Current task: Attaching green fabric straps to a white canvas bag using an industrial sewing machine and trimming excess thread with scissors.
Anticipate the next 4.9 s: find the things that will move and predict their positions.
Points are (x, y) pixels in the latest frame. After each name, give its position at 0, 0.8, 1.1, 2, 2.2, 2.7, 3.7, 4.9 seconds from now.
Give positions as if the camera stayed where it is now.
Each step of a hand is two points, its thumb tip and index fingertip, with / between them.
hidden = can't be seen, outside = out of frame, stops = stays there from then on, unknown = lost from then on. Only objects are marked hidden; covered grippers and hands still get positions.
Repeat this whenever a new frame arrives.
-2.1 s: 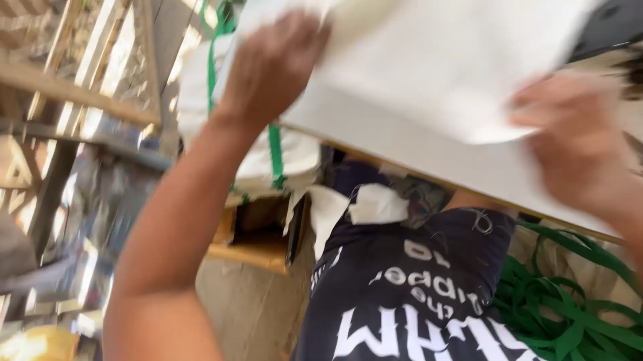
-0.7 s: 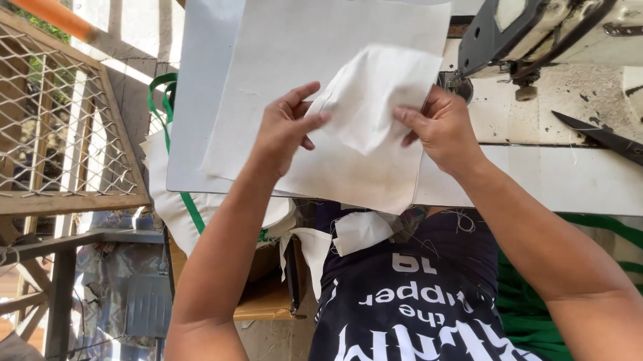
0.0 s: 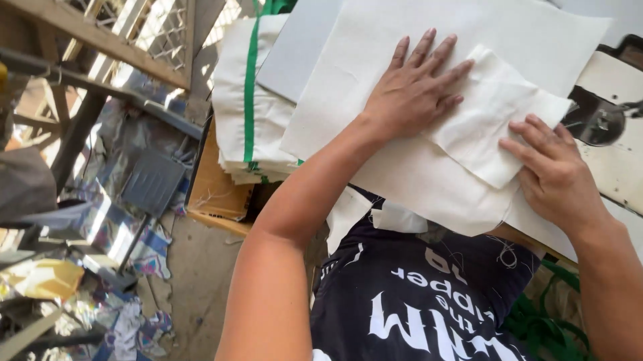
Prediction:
large white canvas panel: (432, 100) (430, 87) (443, 85) (443, 85) (443, 85) (442, 90) (448, 101) (461, 90)
small white fabric pocket: (497, 115) (476, 140) (499, 137) (485, 146) (480, 146) (486, 143) (509, 154) (511, 149)
left hand: (466, 98)/(476, 59) (461, 131)/(477, 91) (479, 125)/(503, 83) (485, 83)/(487, 69) (480, 82)/(482, 72) (480, 82)/(477, 74) (599, 106)/(618, 80) (596, 131)/(630, 75)
right hand: (528, 160)/(505, 143) (522, 179)/(560, 135) (596, 155)/(605, 143) (492, 231)/(557, 177) (577, 303)/outside (509, 177)/(541, 144) (530, 190)/(563, 143) (541, 186)/(569, 150)

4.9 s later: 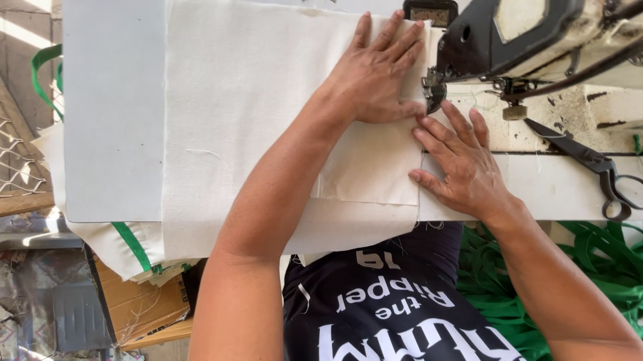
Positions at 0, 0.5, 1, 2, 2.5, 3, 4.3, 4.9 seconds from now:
large white canvas panel: (291, 120) (292, 125) (294, 120) (298, 120) (295, 120) (296, 119) (304, 119) (310, 120)
left hand: (426, 103)/(427, 36) (423, 98)/(426, 37) (424, 95)/(427, 36) (425, 95)/(427, 36) (425, 94)/(424, 35) (427, 97)/(425, 36) (338, 141)/(341, 110) (401, 192)/(410, 186)
right hand: (410, 173)/(415, 129) (407, 217)/(407, 186) (403, 229)/(402, 206) (404, 220)/(401, 206) (405, 220)/(403, 204) (408, 219)/(405, 204) (407, 221)/(401, 206) (417, 238)/(418, 206)

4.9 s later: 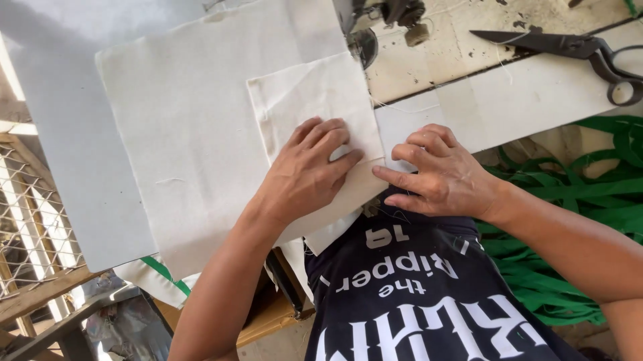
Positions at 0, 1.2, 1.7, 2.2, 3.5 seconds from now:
large white canvas panel: (246, 125) (252, 104) (233, 85) (238, 106) (279, 127)
small white fabric pocket: (314, 118) (297, 58) (281, 24) (279, 47) (299, 74)
left hand: (352, 162)/(358, 154) (338, 118)/(360, 92) (313, 49)/(340, 34) (261, 92)/(225, 52) (400, 248)/(402, 227)
right hand: (384, 202)/(375, 170) (374, 151)/(368, 108) (360, 135)/(357, 79) (457, 126)/(473, 76) (509, 189)/(500, 184)

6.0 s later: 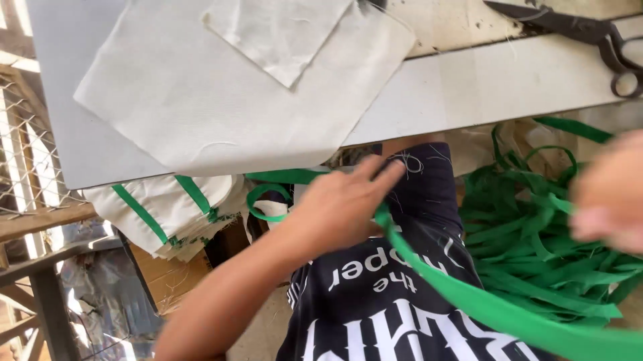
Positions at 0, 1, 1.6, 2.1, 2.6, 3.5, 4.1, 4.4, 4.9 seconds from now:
black metal scissors: (583, 30) (583, 30) (583, 30) (583, 30) (578, 121) (442, 163) (491, 188) (555, 214) (570, 187)
green fabric strap: (402, 246) (100, 343) (246, 260) (333, 168) (340, 148) (371, 164) (421, 174) (485, 183) (474, 186)
left hand: (376, 234)/(398, 163) (115, 336)/(123, 342) (333, 267)/(355, 243) (341, 137)/(351, 147) (349, 122)/(356, 123) (390, 174)/(391, 162) (433, 183)/(436, 175) (491, 201)/(488, 196) (483, 196)/(495, 177)

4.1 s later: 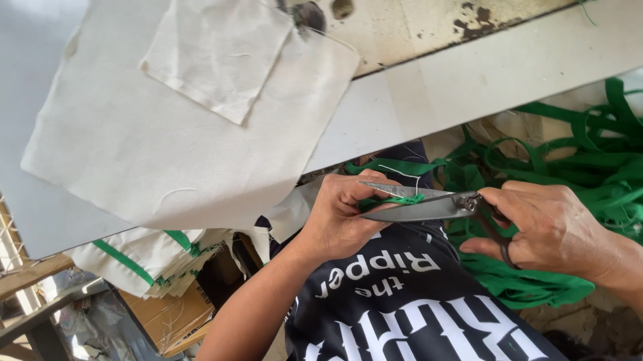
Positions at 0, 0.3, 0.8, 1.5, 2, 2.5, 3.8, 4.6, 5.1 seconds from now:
black metal scissors: (462, 205) (547, 220) (545, 184) outside outside outside outside outside (574, 108)
green fabric strap: (392, 202) (456, 200) (447, 200) (349, 201) (307, 181) (282, 156) (391, 180) (391, 167) (424, 153)
left hand: (404, 210)/(406, 201) (464, 217)/(461, 212) (458, 209)/(466, 189) (338, 188)/(351, 158) (240, 154)/(245, 141) (208, 98)/(215, 99) (303, 284)/(276, 236) (398, 153)/(408, 166) (423, 113)/(421, 115)
right hand: (470, 253)/(480, 194) (499, 267)/(526, 228) (519, 231)/(540, 211) (376, 197)/(359, 160) (343, 208)/(334, 207) (330, 209)/(317, 206) (499, 122)/(460, 122) (516, 41)/(520, 17) (557, 164)/(556, 148)

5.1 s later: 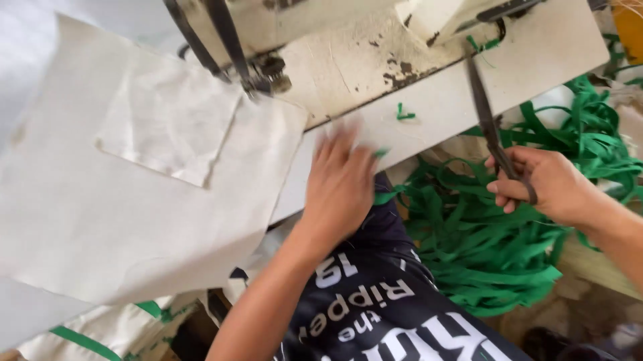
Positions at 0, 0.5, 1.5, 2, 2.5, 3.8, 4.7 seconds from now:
black metal scissors: (493, 140) (480, 220) (500, 277) (465, 113) hidden (432, 44) (432, 44)
green fabric strap: (380, 191) (416, 183) (438, 242) (345, 233) outside (291, 276) (276, 167)
left hand: (373, 156)/(372, 157) (424, 180)/(426, 194) (451, 245)/(447, 250) (348, 213)/(361, 216) (160, 341)/(186, 337) outside (240, 90)/(232, 84)
right hand: (493, 185)/(490, 171) (483, 286)/(490, 220) (488, 314)/(504, 288) (464, 162)/(477, 127) (366, 162)/(371, 157) (414, 338)/(392, 334) (292, 188)/(276, 178)

